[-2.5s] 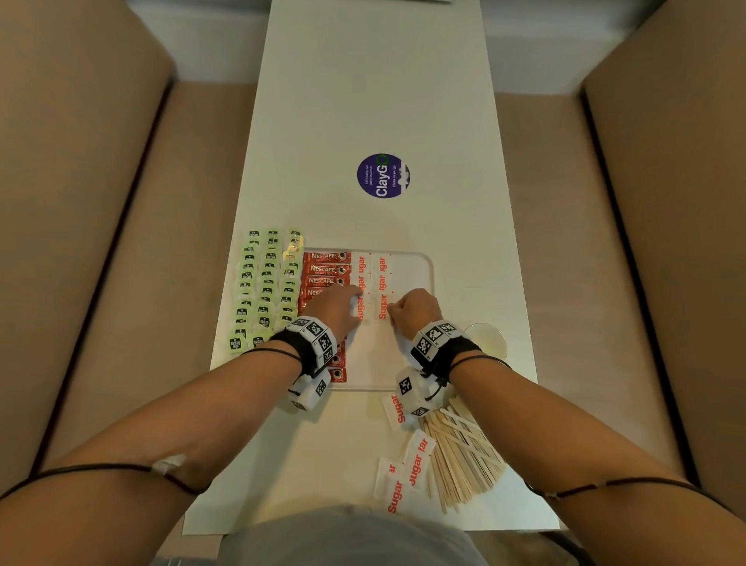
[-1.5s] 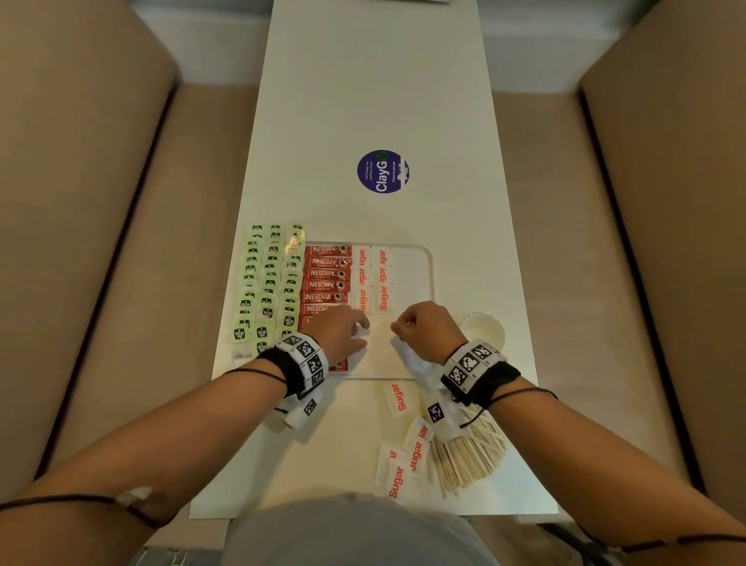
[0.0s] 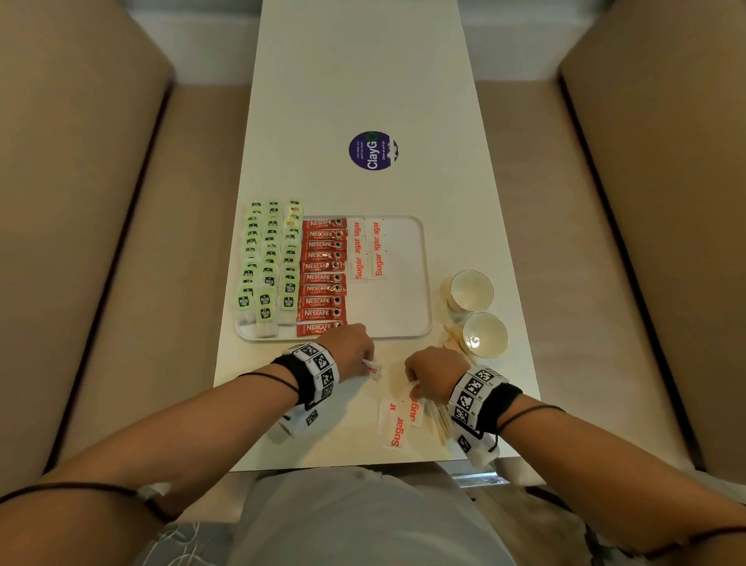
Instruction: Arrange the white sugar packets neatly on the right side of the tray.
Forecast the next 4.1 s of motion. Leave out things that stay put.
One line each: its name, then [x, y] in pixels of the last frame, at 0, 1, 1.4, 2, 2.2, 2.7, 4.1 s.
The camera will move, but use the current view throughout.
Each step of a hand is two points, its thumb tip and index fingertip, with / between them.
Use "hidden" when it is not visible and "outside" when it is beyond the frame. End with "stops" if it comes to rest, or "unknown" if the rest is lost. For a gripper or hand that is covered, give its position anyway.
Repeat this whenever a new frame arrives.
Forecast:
white sugar packet: [372, 366] [351, 338] [337, 315] [322, 315] [322, 305] [326, 301] [320, 294]
white sugar packet: [414, 410] [373, 358] [354, 333] [359, 293] [354, 303] [347, 300] [346, 280]
left hand: [373, 368]/[367, 364] [349, 335]/[360, 346] [357, 337]/[357, 317] [329, 319]/[338, 313] [334, 315]/[341, 309] [344, 312]/[345, 306] [336, 295]/[343, 290]
right hand: [412, 392]/[415, 381] [377, 334]/[382, 335] [355, 307]/[360, 307] [362, 278]/[358, 281] [355, 288]/[353, 291] [346, 280]/[352, 291] [358, 277]/[365, 292]

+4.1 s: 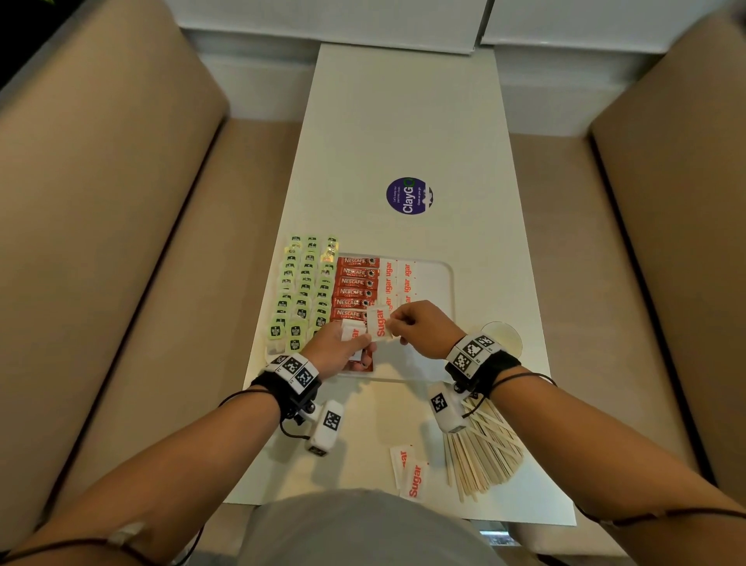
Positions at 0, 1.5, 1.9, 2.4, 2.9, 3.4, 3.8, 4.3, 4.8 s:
white sugar packet: [353, 334] [341, 339] [343, 337] [346, 337] [349, 340] [346, 343] [346, 343] [353, 348] [363, 346]
white sugar packet: hidden hidden [360, 343] [362, 344] [385, 330] [411, 330] [408, 329] stops
left hand: [368, 337]/[375, 332] [354, 341]/[359, 337] [360, 337]/[365, 332] [363, 337]/[369, 333] [363, 342]/[366, 341] [358, 349]/[363, 345] [359, 349]/[363, 343] [355, 353]/[364, 345] [357, 343]/[363, 341]
right hand: [390, 320]/[396, 336] [386, 318]/[398, 334] [370, 334]/[373, 349] [371, 336]/[375, 351] [393, 325]/[397, 339] [418, 326]/[420, 338] [415, 325]/[417, 335] [411, 322]/[417, 334] [371, 343]/[379, 356]

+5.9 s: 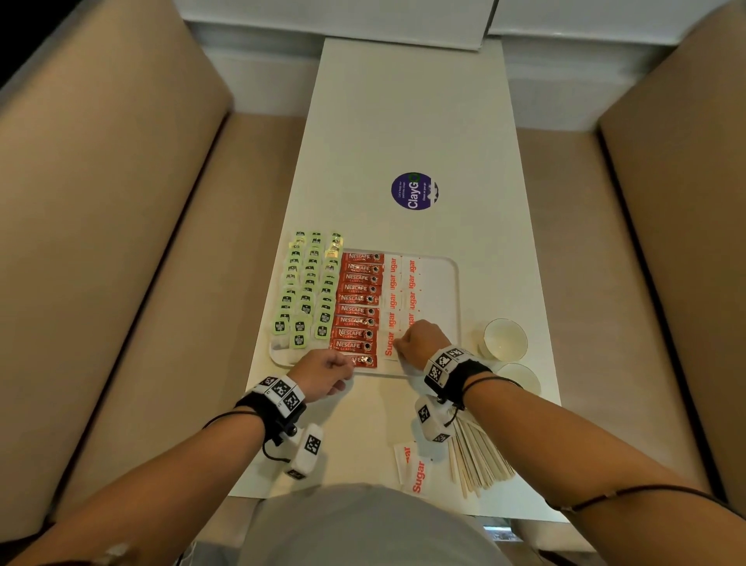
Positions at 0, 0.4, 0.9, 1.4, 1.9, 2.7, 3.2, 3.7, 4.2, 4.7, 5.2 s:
white sugar packet: [418, 476] [418, 476] [421, 477] [423, 470] [424, 469] [402, 394] [391, 364] [413, 346] [412, 345] [413, 345] [414, 336]
white sugar packet: [404, 457] [404, 457] [408, 457] [408, 453] [406, 457] [379, 386] [367, 363] [371, 367] [376, 370] [376, 369] [379, 360]
left hand: [348, 370]/[350, 373] [364, 389]/[363, 391] [400, 450]/[402, 435] [408, 454]/[405, 436] [398, 438]/[395, 443] [389, 387]/[392, 376] [381, 359]/[385, 351] [381, 362]/[382, 361] [381, 364]/[386, 356] [382, 363]/[388, 352] [388, 367]/[382, 344]
right hand: [396, 340]/[402, 348] [392, 372]/[404, 376] [413, 462]/[425, 443] [413, 478]/[426, 448] [421, 453]/[427, 454] [399, 370]/[400, 374] [398, 360]/[402, 376] [418, 342]/[418, 356] [420, 343]/[423, 355] [422, 343]/[425, 357] [393, 352]/[396, 364]

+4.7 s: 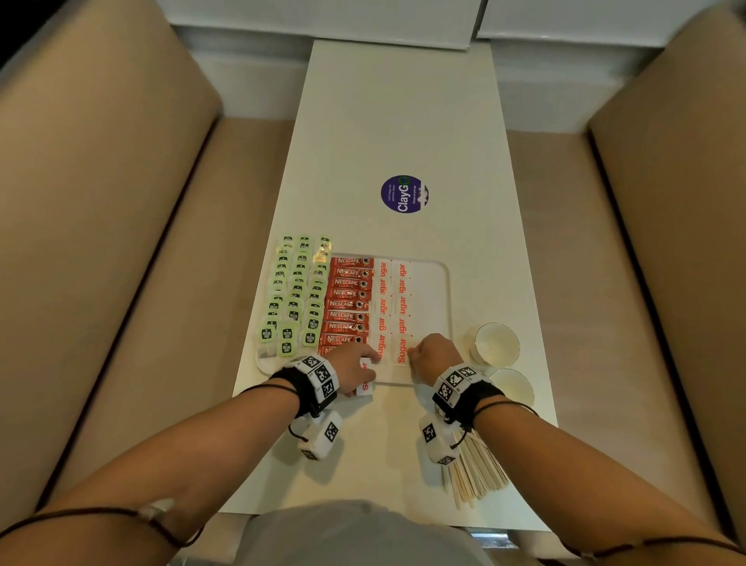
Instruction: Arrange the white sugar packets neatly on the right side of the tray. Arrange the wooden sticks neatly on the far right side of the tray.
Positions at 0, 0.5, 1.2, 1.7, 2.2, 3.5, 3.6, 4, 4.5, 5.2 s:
white sugar packet: [365, 377] [368, 368] [391, 360] stops
left hand: [371, 370]/[378, 358] [378, 374]/[371, 351] [364, 348]/[370, 338] [372, 346]/[376, 320] [373, 347]/[372, 327] [370, 347]/[378, 329] [371, 348]/[377, 329] [387, 386]/[384, 379] [418, 436]/[414, 429] [431, 453]/[422, 439]
right hand: [412, 349]/[416, 363] [382, 358]/[386, 372] [400, 351]/[399, 366] [401, 350]/[405, 358] [402, 351]/[410, 357] [399, 348]/[396, 343] [396, 344]/[397, 340] [417, 369]/[421, 371] [473, 437]/[492, 452] [458, 447]/[481, 430]

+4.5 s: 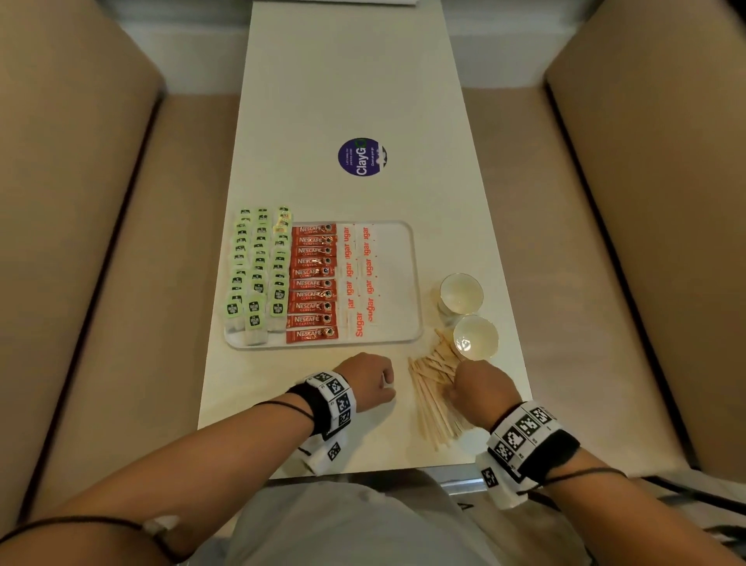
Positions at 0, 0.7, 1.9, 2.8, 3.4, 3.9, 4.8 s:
bunch of wooden stir sticks: [439, 391] [431, 397] [377, 407] [347, 378] [341, 384] [331, 394] [333, 386]
left hand: [393, 389]/[389, 383] [406, 403]/[397, 392] [388, 398]/[361, 394] [342, 379]/[353, 361] [346, 406]/[347, 355] [333, 423]/[341, 364] [334, 421]/[341, 366]
right hand: [445, 383]/[463, 394] [432, 394]/[453, 377] [406, 392]/[414, 403] [380, 404]/[360, 400] [362, 392]/[357, 362] [355, 426]/[348, 364] [352, 386]/[357, 374]

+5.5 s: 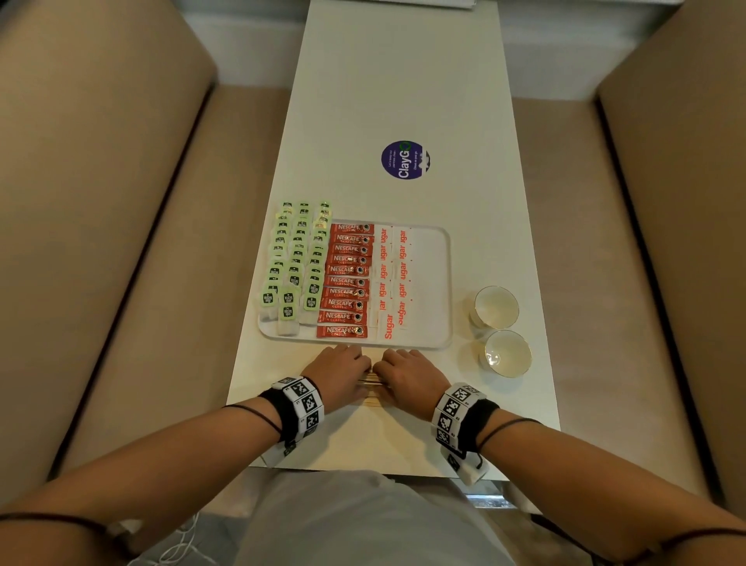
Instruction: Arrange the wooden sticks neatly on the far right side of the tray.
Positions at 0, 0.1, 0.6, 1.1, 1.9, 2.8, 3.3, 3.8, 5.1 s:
bunch of wooden stir sticks: [372, 386] [372, 386] [371, 383] [369, 381] [369, 375] [368, 361] [367, 358] [370, 317] [374, 294]
left hand: [369, 385]/[364, 368] [368, 383]/[364, 367] [366, 377]/[359, 367] [364, 373]/[361, 361] [360, 358]/[363, 350] [362, 353]/[363, 337] [365, 356]/[362, 344] [368, 330]/[360, 336] [363, 269]/[366, 300]
right hand: [377, 384]/[383, 378] [377, 381]/[385, 377] [380, 372]/[378, 366] [377, 366]/[375, 359] [374, 357]/[365, 347] [372, 340]/[360, 338] [371, 354]/[372, 343] [376, 292]/[381, 301] [388, 261]/[394, 284]

